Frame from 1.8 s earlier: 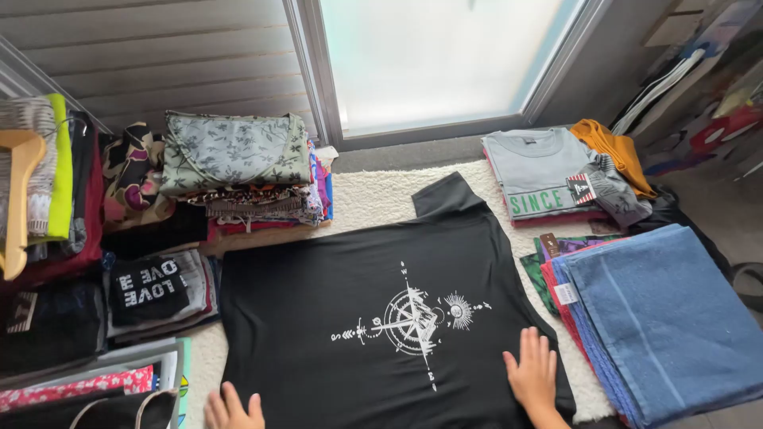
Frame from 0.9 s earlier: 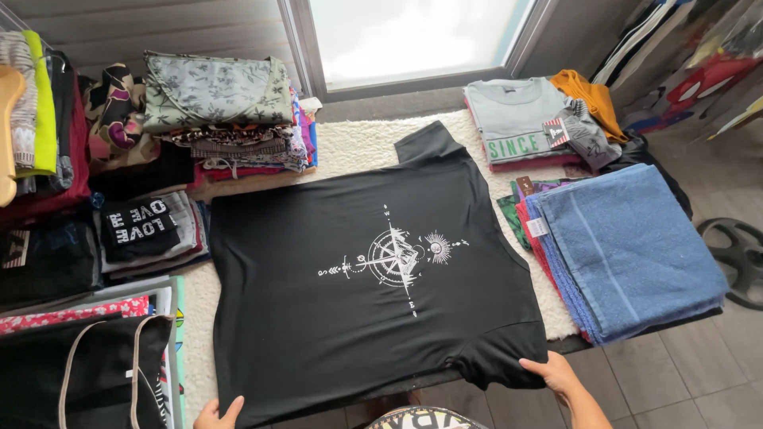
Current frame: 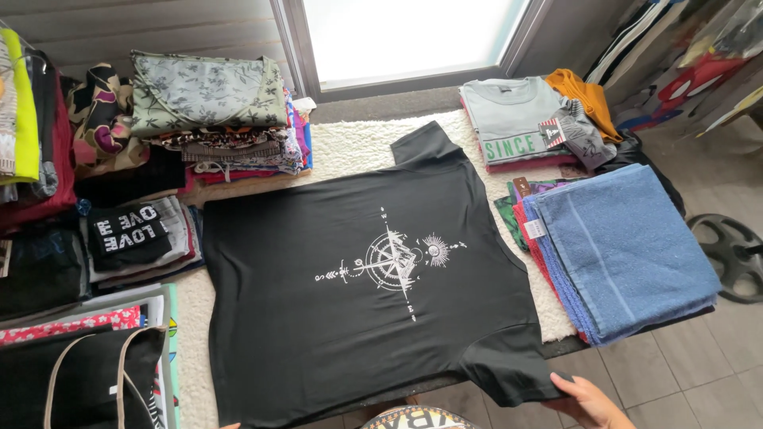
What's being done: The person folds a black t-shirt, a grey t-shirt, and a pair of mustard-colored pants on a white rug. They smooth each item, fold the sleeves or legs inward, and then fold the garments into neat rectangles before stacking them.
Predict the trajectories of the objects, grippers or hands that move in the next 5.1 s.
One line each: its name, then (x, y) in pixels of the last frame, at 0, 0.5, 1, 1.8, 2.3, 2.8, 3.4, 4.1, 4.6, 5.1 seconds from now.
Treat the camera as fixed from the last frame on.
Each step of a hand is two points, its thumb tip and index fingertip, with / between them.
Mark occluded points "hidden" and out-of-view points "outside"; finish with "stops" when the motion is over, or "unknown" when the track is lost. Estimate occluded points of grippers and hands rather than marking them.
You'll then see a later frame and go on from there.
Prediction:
black t-shirt with white compass print: (367, 284) (361, 264) (359, 259) (358, 257) (359, 257) (357, 253) stops
left hand: (228, 409)/(215, 397) (212, 335)/(210, 337) (229, 312)/(215, 316) (225, 330)/(213, 339) (227, 328)/(210, 332) (379, 329)/(377, 298) (262, 329)/(232, 305) (408, 251)/(402, 242) (418, 227)/(418, 226) (418, 227)/(416, 228)
right hand: (551, 374)/(539, 382) (542, 244)/(531, 255) (485, 207)/(480, 213) (509, 266)/(514, 266) (512, 260)/(520, 253) (401, 325)/(393, 293) (469, 284)/(488, 247) (493, 232)/(494, 223) (484, 226)/(488, 216) (499, 223)/(503, 220)

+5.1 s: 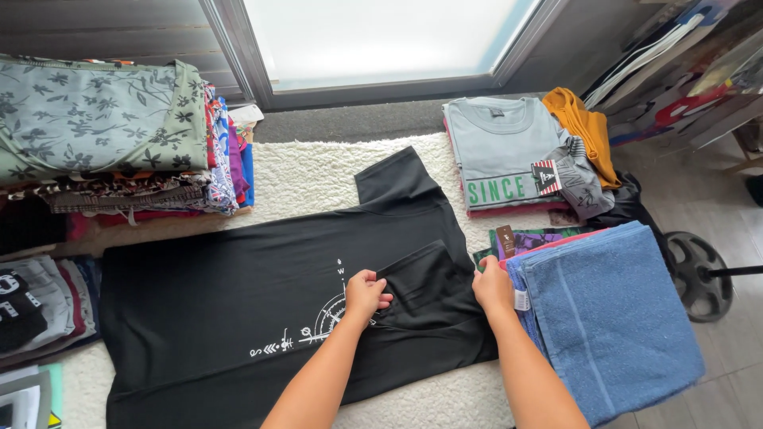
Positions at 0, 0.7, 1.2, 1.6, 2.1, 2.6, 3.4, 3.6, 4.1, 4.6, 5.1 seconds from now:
black t-shirt with white compass print: (304, 310) (304, 308) (304, 313) (305, 314) (303, 317) (303, 317) (309, 315) (311, 314) (311, 310) (299, 311) (324, 307)
left hand: (383, 280)/(381, 279) (394, 297)/(400, 293) (386, 349)/(398, 350) (391, 357)/(393, 361) (357, 388)/(365, 360) (168, 406)/(125, 393) (136, 342)/(135, 336) (136, 334)/(126, 342) (137, 355)/(109, 366) (132, 345)/(114, 332) (154, 254)/(162, 240)
right hand: (476, 271)/(481, 266) (456, 277)/(458, 274) (482, 306)/(479, 310) (470, 320)/(477, 310) (407, 349)/(415, 314) (405, 350)/(416, 308) (408, 337)/(419, 300) (408, 336)/(419, 299) (406, 335)/(425, 299) (419, 316)/(433, 278) (422, 175)/(438, 162)

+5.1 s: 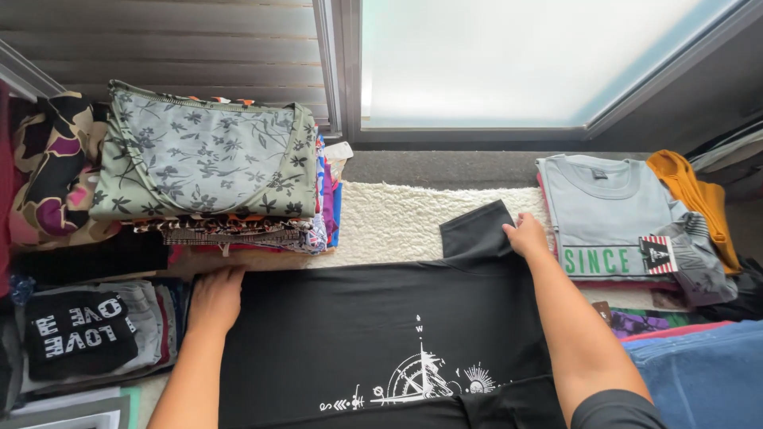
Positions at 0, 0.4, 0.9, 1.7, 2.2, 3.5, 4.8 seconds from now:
black t-shirt with white compass print: (387, 355) (384, 352) (386, 402) (384, 406) (382, 400) (383, 408) (380, 416)
left hand: (236, 282)/(243, 267) (216, 273)/(221, 275) (194, 371)/(194, 363) outside/(205, 423) (197, 362)/(177, 361) (294, 382)/(278, 354) outside/(332, 419)
right hand: (501, 224)/(518, 213) (509, 192)/(513, 190) (607, 351)/(611, 342) outside (552, 327)/(557, 321) (498, 359)/(507, 328) (524, 403)/(509, 397)

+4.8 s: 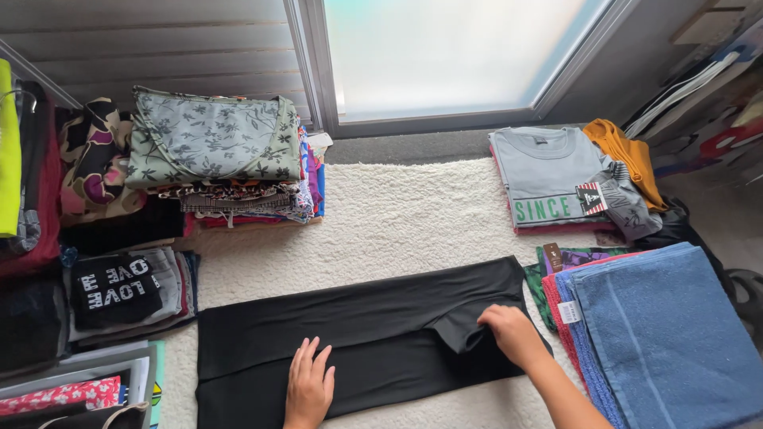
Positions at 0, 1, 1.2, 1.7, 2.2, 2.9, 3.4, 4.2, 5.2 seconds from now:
black t-shirt with white compass print: (370, 343) (373, 345) (373, 345) (373, 348) (382, 346) (420, 339) (419, 339) (414, 338) (426, 337)
left hand: (331, 367)/(329, 347) (328, 377)/(307, 344) (296, 373)/(268, 345) (230, 360)/(196, 372) (245, 357)/(234, 356) (370, 354)/(355, 346) (366, 368)/(374, 361) (295, 306)/(287, 296) (333, 364)/(318, 342)
right hand: (493, 327)/(479, 323) (440, 319)/(461, 278) (437, 321)/(463, 278) (433, 325)/(461, 279) (450, 333)/(477, 294) (408, 410)/(415, 358) (410, 333)/(405, 327) (369, 295)/(374, 281) (338, 365)/(345, 335)

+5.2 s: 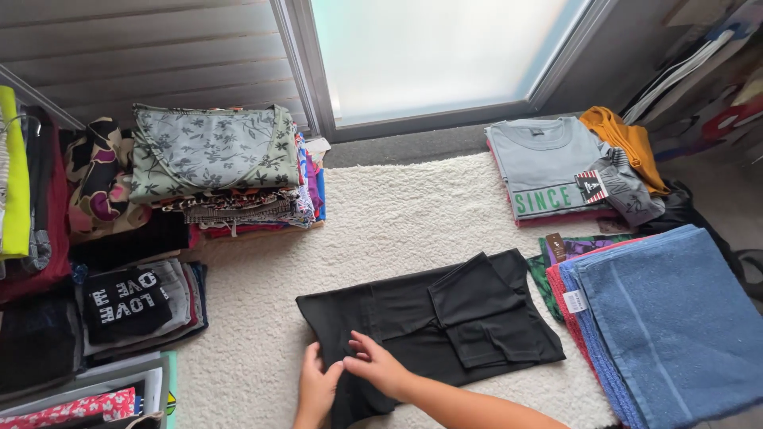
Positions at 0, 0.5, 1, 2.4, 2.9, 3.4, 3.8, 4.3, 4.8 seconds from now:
black t-shirt with white compass print: (432, 330) (464, 323) (488, 322) (384, 304) (383, 316) (385, 321) (384, 323) (382, 336) outside
left hand: (341, 361)/(326, 341) (426, 373)/(419, 343) (427, 363)/(421, 351) (402, 361)/(412, 340) (340, 374)/(321, 361) (354, 381)/(346, 371) (342, 320)/(345, 326) (342, 333)/(342, 328) outside
right hand: (346, 361)/(351, 332) (483, 306)/(476, 299) (532, 293)/(529, 287) (467, 298)/(424, 308) (423, 354)/(426, 354) (436, 358)/(433, 364) (423, 312)/(417, 317) (422, 307)/(417, 305) (384, 383)/(379, 382)

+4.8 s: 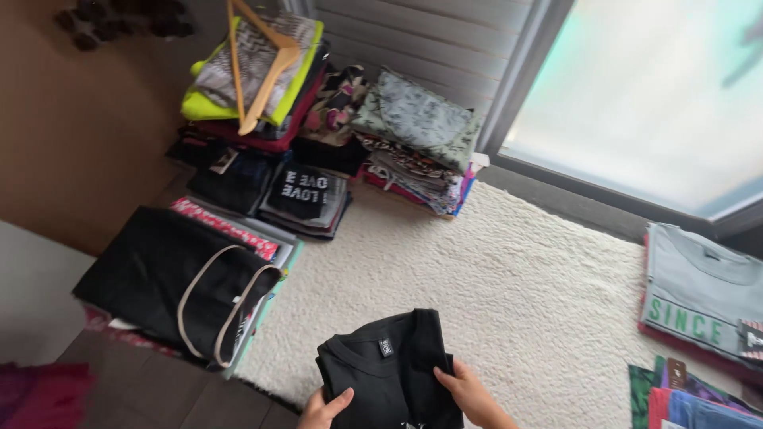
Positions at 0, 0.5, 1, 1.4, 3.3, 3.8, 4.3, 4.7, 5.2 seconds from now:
black t-shirt with white compass print: (391, 381) (239, 315) (179, 285) (193, 260) stops
grey t-shirt with green lettering: (703, 292) (703, 292) (703, 292) (703, 292) (703, 292) (715, 283) outside outside (522, 412)
left hand: (351, 387)/(354, 386) (194, 352)/(198, 356) (111, 309)/(110, 297) (162, 305)/(124, 280) unknown
right hand: (434, 370)/(429, 367) (271, 271)/(269, 271) (257, 249)/(261, 239) (319, 269)/(323, 262) (671, 261)/(684, 264) (675, 243)/(679, 254) outside outside/(747, 320) (754, 392)/(733, 314)

